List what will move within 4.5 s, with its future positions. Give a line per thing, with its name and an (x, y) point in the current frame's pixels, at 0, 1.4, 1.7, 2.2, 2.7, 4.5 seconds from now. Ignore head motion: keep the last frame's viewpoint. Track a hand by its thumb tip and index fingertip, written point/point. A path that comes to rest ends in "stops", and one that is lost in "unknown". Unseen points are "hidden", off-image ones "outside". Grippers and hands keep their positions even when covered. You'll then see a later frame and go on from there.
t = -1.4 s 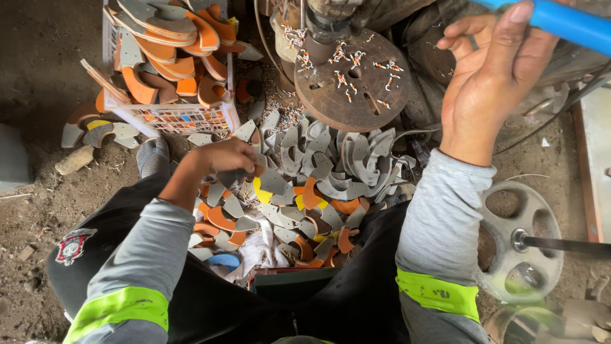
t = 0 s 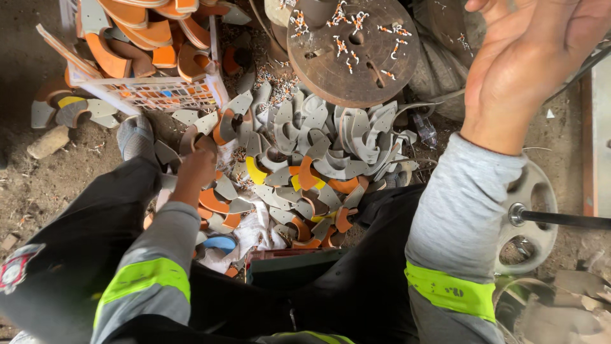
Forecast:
curved brown piece with gray tip: hidden (281, 90) (280, 83) (267, 115) (272, 107) (313, 155)
left hand: (213, 163)/(213, 157) (281, 88)/(284, 95) (278, 82)/(279, 90) (254, 118)/(258, 122) (268, 107)/(270, 110) (319, 166)/(306, 151)

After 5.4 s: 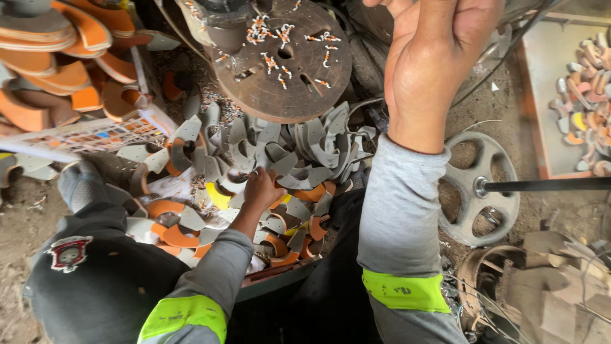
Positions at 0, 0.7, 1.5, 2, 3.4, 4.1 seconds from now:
blue drill press lever handle: hidden outside outside outside (450, 31) (388, 47)
curved brown piece with gray tip: (277, 169) (210, 115) (204, 103) stops
left hand: (285, 186)/(265, 169) (203, 115)/(212, 118) (199, 102)/(205, 109) (198, 102)/(203, 109) (202, 102)/(206, 108) (197, 98)/(203, 102)
right hand: outside outside outside outside outside (408, 31)/(397, 18)

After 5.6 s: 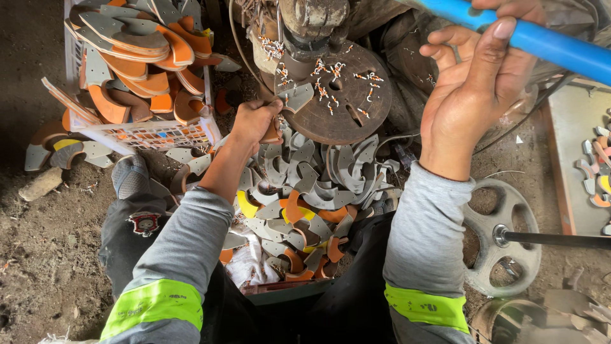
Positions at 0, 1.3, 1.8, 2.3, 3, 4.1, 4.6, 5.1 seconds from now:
blue drill press lever handle: (530, 38) (391, 77) (583, 60) (586, 72) hidden hidden hidden hidden
curved brown piece with gray tip: (284, 105) (283, 99) (289, 186) (274, 201) (265, 182) stops
left hand: (281, 102)/(282, 108) (280, 99)/(281, 104) (292, 179)/(290, 184) (256, 202)/(272, 195) (237, 212)/(233, 207) (282, 256)/(281, 247) (243, 205)/(241, 205) (238, 237)/(237, 233)
right hand: (506, 33)/(501, 17) (421, 97)/(409, 95) (500, 37)/(501, 28) (488, 41)/(490, 40) (488, 60)/(482, 76) (463, 108)/(467, 118) unknown

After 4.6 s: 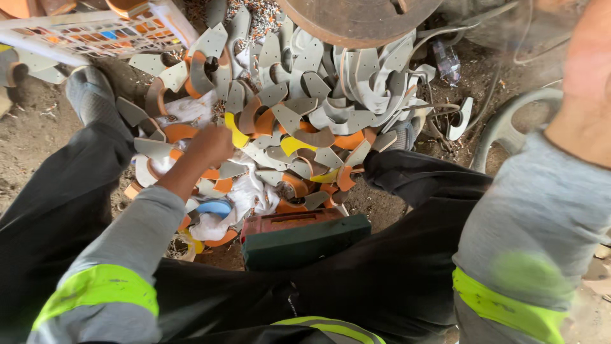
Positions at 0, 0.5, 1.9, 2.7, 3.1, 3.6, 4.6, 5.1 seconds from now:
curved orange piece with gray tip: hidden hidden (215, 69) (241, 11) stops
left hand: (229, 141)/(227, 141) (226, 180)/(225, 174) (211, 71)/(215, 59) (242, 4)/(243, 23) (239, 1)/(241, 22) (239, 2)/(243, 20) stops

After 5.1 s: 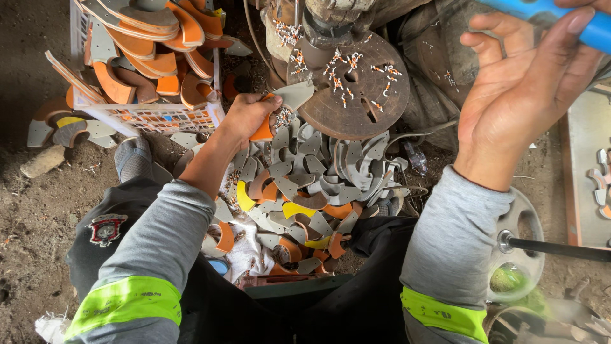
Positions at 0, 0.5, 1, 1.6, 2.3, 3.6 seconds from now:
blue drill press lever handle: (559, 16) (557, 22) (451, 87) (432, 83) hidden (491, 97)
curved orange piece with gray tip: (279, 101) (280, 101) (279, 102) (278, 100) (291, 95) (295, 95)
left hand: (280, 98)/(279, 108) (280, 99)/(281, 107) (281, 99)/(281, 107) (280, 99)/(280, 103) (290, 93)/(290, 99) (293, 92)/(295, 95)
right hand: (569, 42)/(580, 10) (565, 41)/(568, 18) (480, 94)/(458, 96) (465, 104)/(448, 100) (560, 8)/outside (505, 78)/(491, 69)

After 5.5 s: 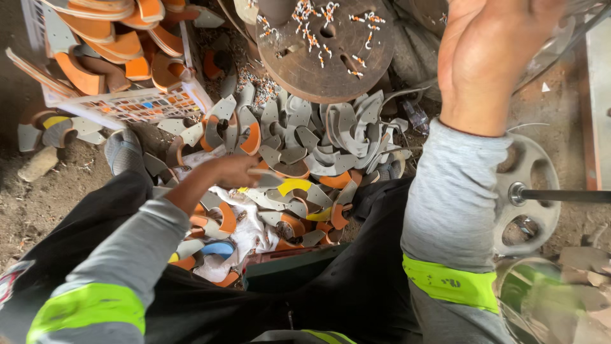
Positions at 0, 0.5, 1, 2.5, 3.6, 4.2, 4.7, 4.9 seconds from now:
blue drill press lever handle: hidden outside outside outside (398, 37) (437, 33) outside outside
curved orange piece with gray tip: (260, 176) (245, 78) (242, 79) (244, 79) (247, 79) (245, 84) (260, 69) (260, 69)
left hand: (256, 187)/(254, 176) (245, 79)/(248, 86) (243, 77)/(246, 84) (246, 77)/(247, 85) (249, 78)/(250, 88) (246, 76)/(249, 86) (258, 68)/(261, 73) (259, 65)/(260, 75)
right hand: outside outside outside outside (426, 60)/(407, 60) (454, 38)/(450, 25) outside outside

